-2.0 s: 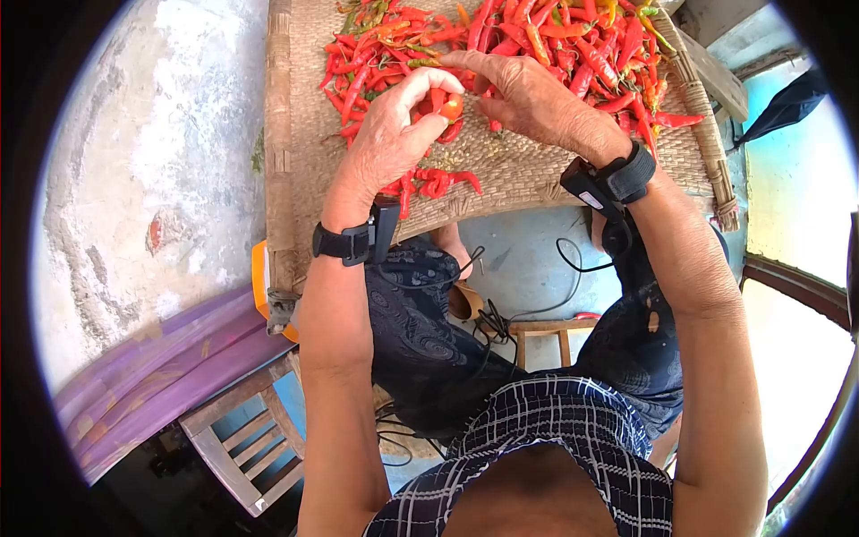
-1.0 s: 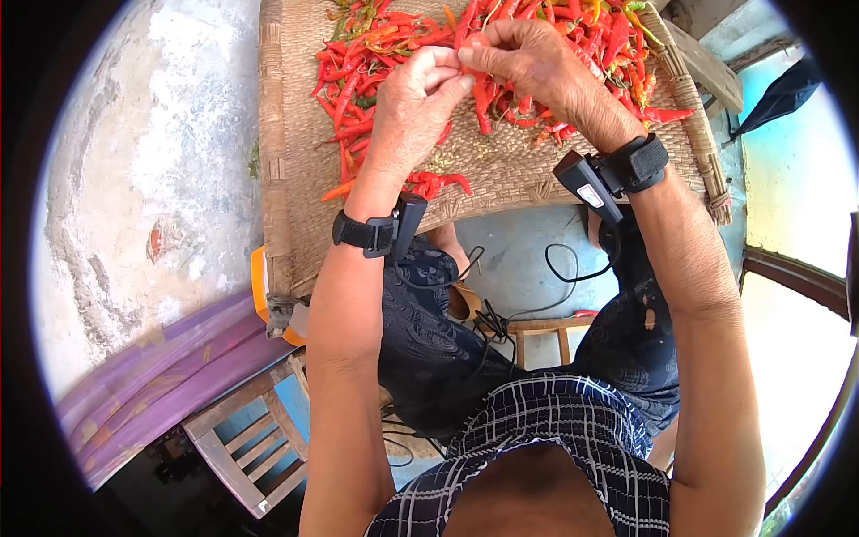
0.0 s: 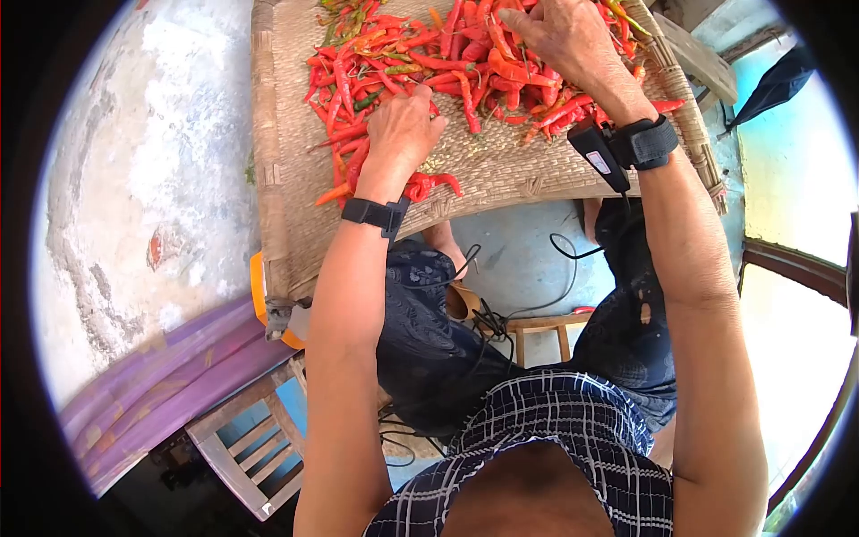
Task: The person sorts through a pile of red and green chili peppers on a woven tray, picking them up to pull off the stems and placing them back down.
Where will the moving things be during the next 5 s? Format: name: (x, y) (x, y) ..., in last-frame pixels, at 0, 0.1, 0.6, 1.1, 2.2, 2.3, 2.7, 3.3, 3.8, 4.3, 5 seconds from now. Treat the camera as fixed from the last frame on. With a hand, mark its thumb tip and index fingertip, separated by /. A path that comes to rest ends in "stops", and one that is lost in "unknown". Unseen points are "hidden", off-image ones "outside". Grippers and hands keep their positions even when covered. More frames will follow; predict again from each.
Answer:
yellow-green chili pepper: (428, 125) (430, 125) (441, 123) (440, 107) (501, 54) (499, 55) (501, 57) (505, 60) (505, 60) hidden hidden
curved red chili pepper: hidden hidden hidden hidden (456, 81) (460, 87) (447, 79) (527, 11) hidden hidden hidden
small red chili pepper: hidden hidden hidden hidden hidden hidden hidden hidden (405, 140) (410, 136) (433, 72)
left hand: (440, 117)/(425, 94) (440, 119)/(426, 97) (433, 114)/(436, 95) (417, 92)/(403, 52) (483, 124)/(467, 119) (478, 119)/(466, 118) (469, 84)/(466, 78) (415, 69)/(414, 62) (386, 124)/(376, 94) (398, 139)/(401, 125) (426, 82)/(427, 69)
right hand: (502, 17)/(529, 11) (505, 14)/(527, 0) (468, 92)/(447, 66) (478, 44)/(494, 37) (502, 47)/(513, 35) (499, 52)/(504, 38) (486, 82)/(467, 63) (507, 17)/(517, 5) (493, 37)/(487, 21) (519, 15)/(510, 20) (435, 105)/(429, 81)

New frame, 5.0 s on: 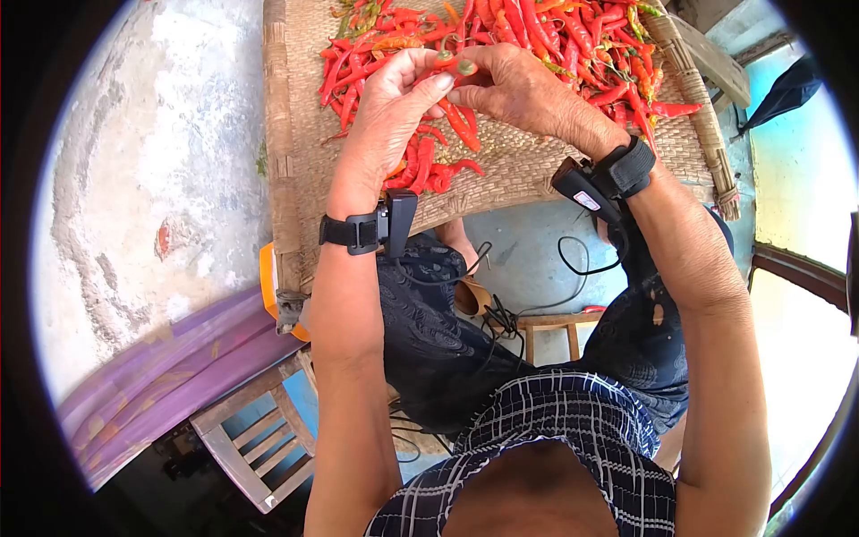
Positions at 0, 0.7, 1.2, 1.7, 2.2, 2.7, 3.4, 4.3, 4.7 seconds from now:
slender red chili pepper: (460, 128) (455, 132) (456, 98) (431, 113) (440, 101) (421, 66) (415, 44) hidden hidden
small red chili pepper: (454, 66) (526, 14) hidden hidden hidden hidden hidden hidden hidden
plump orange-red chili pepper: hidden hidden hidden hidden hidden (447, 84) (476, 65) (490, 54) (526, 51)
left hand: (447, 75)/(447, 63) (448, 77)/(446, 68) (428, 63)/(406, 36) (416, 124)/(417, 90) (423, 115)/(425, 100) (437, 91)/(440, 76) (448, 69)/(451, 58) (513, 95)/(490, 90) (472, 78)/(463, 75)
right hand: (454, 99)/(449, 74) (507, 32)/(499, 20) (524, 29)/(527, 4) (528, 32)/(523, 14) (511, 59)/(520, 46) (474, 92)/(462, 62) (495, 48)/(504, 47) (516, 62)/(511, 84) (552, 19)/(545, 19)

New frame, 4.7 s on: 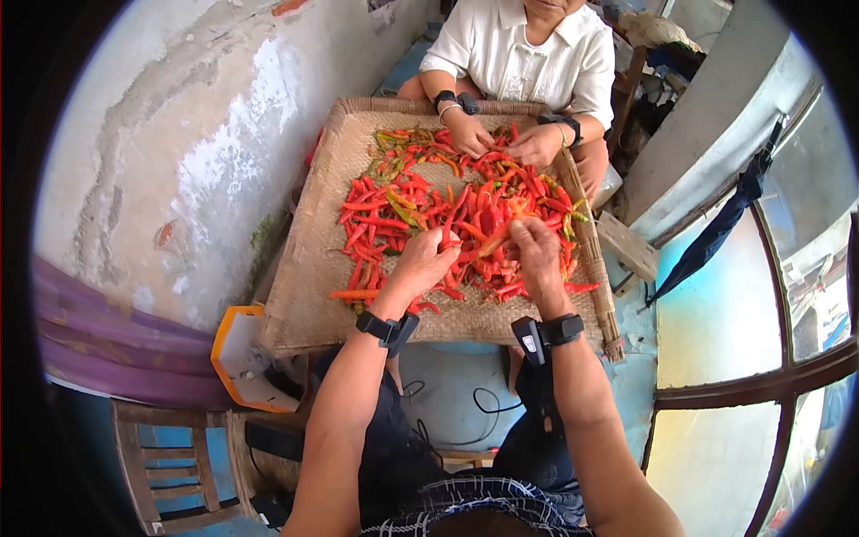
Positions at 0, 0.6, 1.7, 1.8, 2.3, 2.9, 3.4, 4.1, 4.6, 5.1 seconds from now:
thin red chili pepper: hidden hidden hidden hidden (452, 280) (453, 263) (452, 245) hidden hidden hidden
left hand: (459, 249)/(452, 245) (460, 254)/(458, 250) (435, 302)/(441, 282) (428, 305)/(434, 291) (426, 290)/(431, 283) (438, 279)/(441, 270) (428, 257)/(426, 250) (440, 296)/(442, 282) (438, 282)/(439, 271) (421, 261)/(420, 240)
right hand: (515, 224)/(511, 222) (456, 268)/(457, 243) (497, 228)/(515, 206) (494, 234)/(509, 212) (454, 284)/(448, 264) (460, 275)/(463, 268) (466, 260)/(469, 247) (459, 288)/(453, 268) (451, 288)/(446, 252) (466, 256)/(473, 233)

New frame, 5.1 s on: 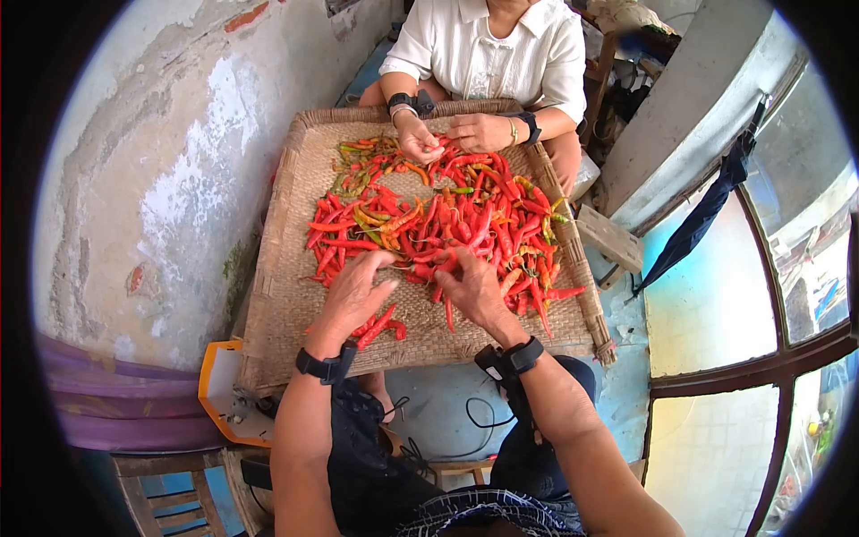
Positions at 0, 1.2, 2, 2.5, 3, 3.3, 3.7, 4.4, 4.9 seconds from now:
bright red chili pepper: hidden hidden hidden hidden hidden hidden hidden (326, 254) (373, 265)
left hand: (393, 286)/(390, 264) (355, 306)/(356, 298) (369, 278)/(373, 260) (376, 282)/(373, 276) (407, 290)/(404, 283) (373, 275)/(373, 264) (343, 294)/(353, 271) (344, 264)/(341, 256) (393, 278)/(391, 269)
right hand: (441, 275)/(446, 250) (436, 286)/(431, 271) (418, 298)/(417, 277) (454, 249)/(461, 229) (417, 288)/(423, 288) (447, 246)/(443, 252) (446, 253)/(443, 245) (419, 285)/(418, 268) (417, 294)/(419, 283)

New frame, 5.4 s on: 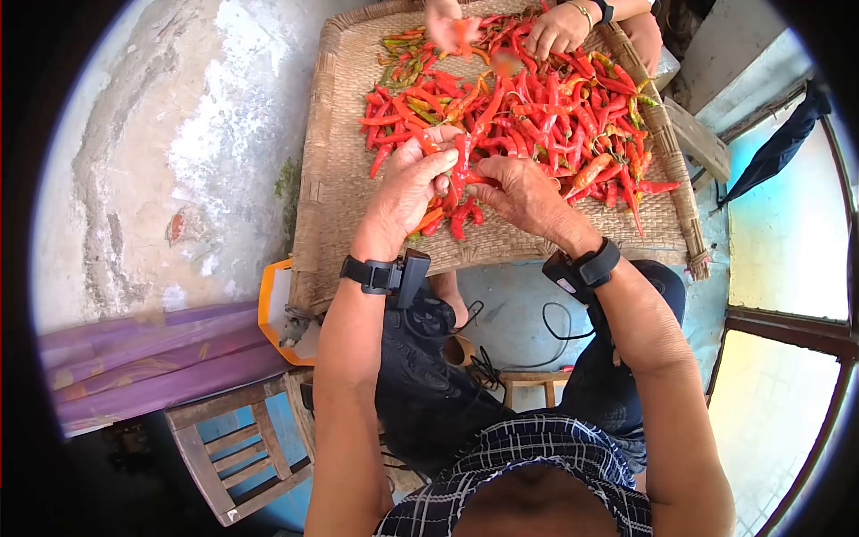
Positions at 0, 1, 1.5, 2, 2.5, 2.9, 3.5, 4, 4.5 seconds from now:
long orange chili pepper: (429, 219) (429, 219) (429, 219) (436, 231) (442, 242) (447, 240) (451, 222) (472, 211) (459, 164)
bright red chili pepper: (427, 145) (392, 142) hidden hidden hidden hidden hidden hidden hidden
curled red chili pepper: (462, 219) (462, 219) (462, 219) (471, 218) (463, 184) (463, 189) hidden hidden hidden
glossy red chili pepper: hidden hidden hidden hidden hidden hidden (437, 167) (452, 169) (410, 147)
left hand: (451, 151)/(456, 134) (418, 138)/(419, 130) (453, 195)/(435, 160) (456, 223)/(457, 199) (456, 190)/(445, 183) (459, 190)/(454, 184) (448, 175)/(449, 164) (469, 167)/(466, 161) (425, 137)/(418, 132)
right hand: (478, 190)/(476, 173) (529, 111)/(528, 111) (523, 123)/(525, 114) (521, 136)/(523, 116) (484, 193)/(475, 164) (482, 188)/(479, 180) (498, 163)/(500, 132) (470, 210)/(465, 197) (509, 170)/(511, 151)

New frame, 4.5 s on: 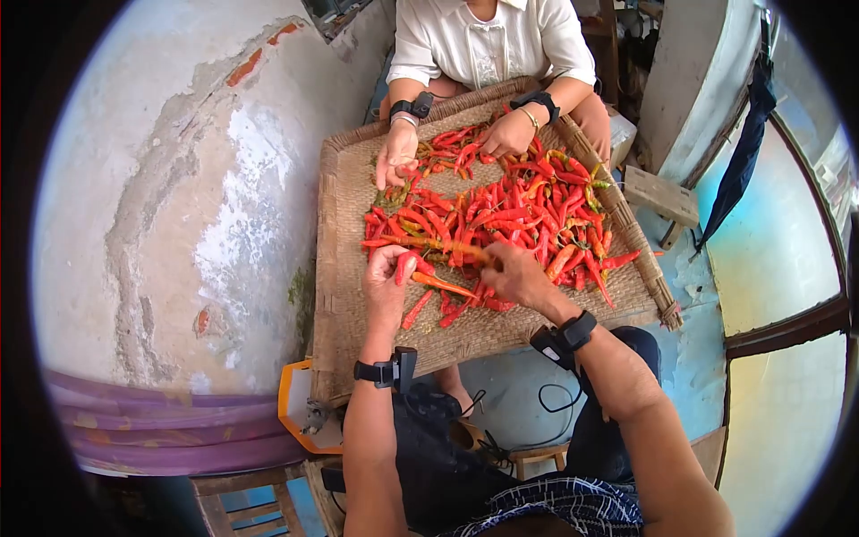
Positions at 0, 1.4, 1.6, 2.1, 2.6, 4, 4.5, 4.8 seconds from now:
long orange chili pepper: (440, 283) (496, 233) (496, 233) hidden hidden hidden hidden hidden
glossy red chili pepper: (404, 267) (448, 277) (471, 251) hidden hidden hidden hidden hidden
pointed red chili pepper: (416, 310) hidden hidden hidden (454, 267) hidden hidden hidden
stubby red chili pepper: hidden hidden hidden hidden hidden (423, 290) (452, 280) (416, 308)
left hand: (415, 259)/(409, 254) (463, 278)/(459, 275) (460, 290)/(451, 277) (453, 318)/(446, 300) (457, 286)/(451, 282) (421, 271)/(422, 260) (433, 270)/(437, 253) (411, 308)/(403, 303)
right hand: (485, 277)/(486, 261) (465, 292)/(462, 273) (485, 266)/(483, 252) (484, 267)/(480, 251) (463, 305)/(463, 279) (481, 253)/(486, 232) (457, 290)/(460, 284) (472, 268)/(478, 243)

